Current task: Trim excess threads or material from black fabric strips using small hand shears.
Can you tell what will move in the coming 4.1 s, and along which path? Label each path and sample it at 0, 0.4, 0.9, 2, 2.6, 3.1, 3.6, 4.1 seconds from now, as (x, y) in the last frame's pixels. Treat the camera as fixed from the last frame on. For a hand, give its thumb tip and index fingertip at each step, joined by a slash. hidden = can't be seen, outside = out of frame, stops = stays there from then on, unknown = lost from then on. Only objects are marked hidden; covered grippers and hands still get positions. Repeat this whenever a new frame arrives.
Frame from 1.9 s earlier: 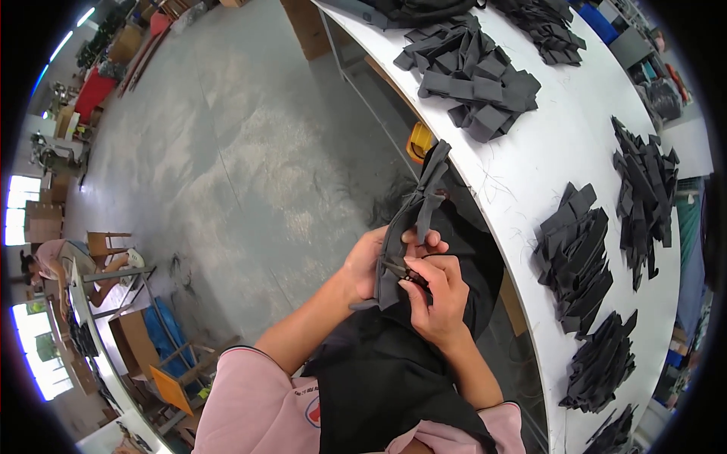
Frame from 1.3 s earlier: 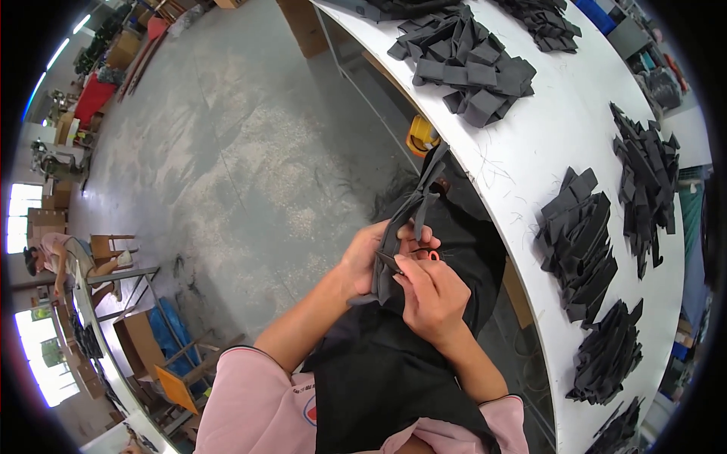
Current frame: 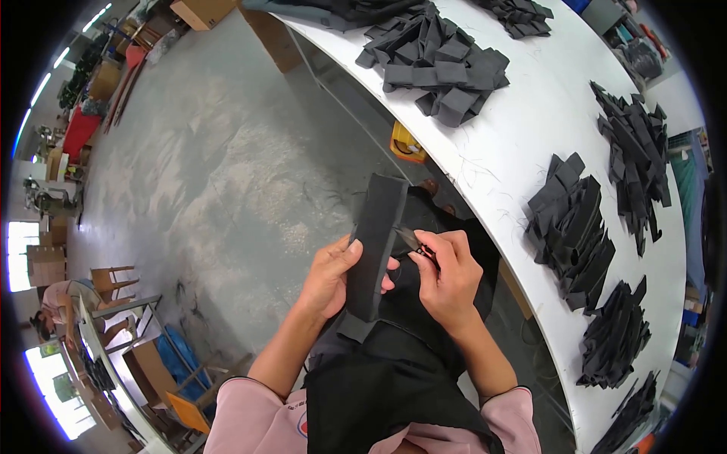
black fabric strip: (375, 250) (380, 250) (386, 257) (392, 259) (261, 271) (132, 322) (106, 319) (91, 333)
small thread snips with red cord: (419, 246) (424, 250) (415, 250) (453, 256) (253, 179) (105, 283) (90, 293) (79, 314)
left hand: (356, 239)/(382, 240) (365, 237)/(387, 241) (381, 248)/(397, 248) (390, 250)/(403, 256) (213, 266)/(246, 229) (116, 316)/(121, 295) (98, 313)/(102, 301) (84, 328)/(87, 317)
right hand: (415, 252)/(422, 234) (420, 255)/(427, 240) (416, 256)/(420, 239) (442, 238)/(453, 205) (248, 197)/(249, 186) (112, 295)/(112, 291) (94, 300)/(90, 299) (83, 321)/(82, 319)

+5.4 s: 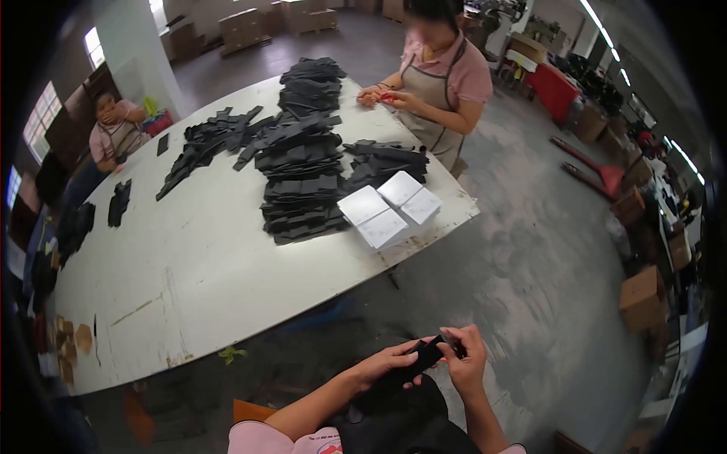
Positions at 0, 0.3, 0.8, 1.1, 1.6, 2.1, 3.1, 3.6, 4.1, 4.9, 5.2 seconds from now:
black fabric strip: (409, 365) (412, 365) (397, 373) (398, 373) (411, 349) (419, 327) (434, 335) (420, 347) (398, 363) (406, 355) (408, 350)
small thread snips with red cord: (456, 346) (479, 341) (446, 353) (447, 352) (447, 355) (458, 345) (463, 344) (463, 326) (451, 369) (432, 363) (424, 358)
left hand: (420, 353)/(435, 341) (422, 348)/(436, 334) (410, 346)/(429, 332) (414, 352)/(431, 335) (418, 357)/(430, 333) (419, 346)/(429, 325) (432, 353)/(442, 333) (398, 343)/(406, 308) (410, 351)/(413, 350) (412, 358)/(414, 354) (412, 358)/(410, 352)
right hand: (442, 341)/(447, 341) (452, 342)/(459, 333) (439, 354)/(446, 343) (441, 351)/(447, 341) (446, 358)/(451, 347) (455, 348)/(459, 340) (450, 341)/(453, 339) (449, 328)/(452, 335) (438, 370)/(449, 358) (424, 364)/(433, 352) (420, 362)/(427, 351)

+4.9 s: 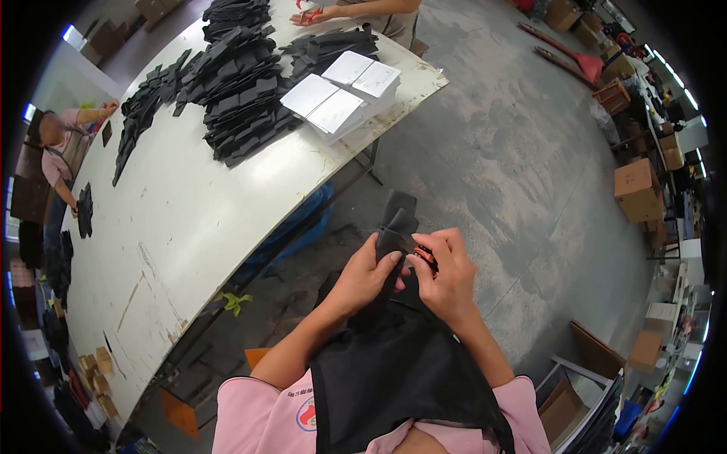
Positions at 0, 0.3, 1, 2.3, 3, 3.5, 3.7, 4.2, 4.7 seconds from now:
black fabric strip: (390, 250) (391, 243) (392, 240) (396, 233) (383, 267) (388, 271) (382, 254) (374, 248) (374, 239)
small thread snips with red cord: (421, 253) (410, 248) (416, 248) (415, 266) (402, 267) (408, 270) (424, 277) (395, 274) (419, 233)
left hand: (398, 251)/(400, 247) (397, 252)/(394, 245) (397, 251)/(394, 246) (391, 241)/(392, 242) (393, 274)/(388, 278) (394, 277)/(394, 278) (381, 261)/(389, 258) (365, 249)/(375, 244) (369, 250)/(378, 239)
right hand: (413, 256)/(419, 238) (408, 255)/(412, 239) (411, 253)/(413, 237) (401, 268)/(399, 246) (407, 274)/(403, 258) (410, 276)/(407, 263) (415, 282)/(416, 267) (397, 281)/(395, 267) (417, 243)/(419, 225)

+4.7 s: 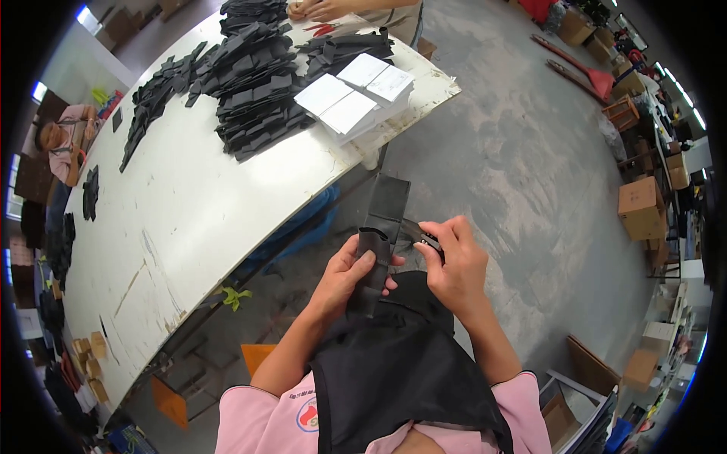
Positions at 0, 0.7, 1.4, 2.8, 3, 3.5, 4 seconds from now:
black fabric strip: (379, 241) (390, 228) (410, 250) (395, 247) (404, 252) (399, 250) (352, 222)
small thread snips with red cord: (425, 237) (432, 232) (445, 236) (409, 250) (435, 252) (432, 251) (422, 279)
left hand: (374, 251)/(384, 241) (382, 246)/(391, 231) (405, 265)/(406, 248) (389, 270)/(384, 231) (395, 273)/(393, 233) (395, 267)/(401, 254) (341, 212)/(357, 211)
right hand: (422, 246)/(426, 229) (424, 236)/(423, 225) (422, 237)/(430, 234) (412, 256)/(408, 238) (424, 252)/(429, 236) (413, 245)/(416, 244) (402, 285)/(408, 270)

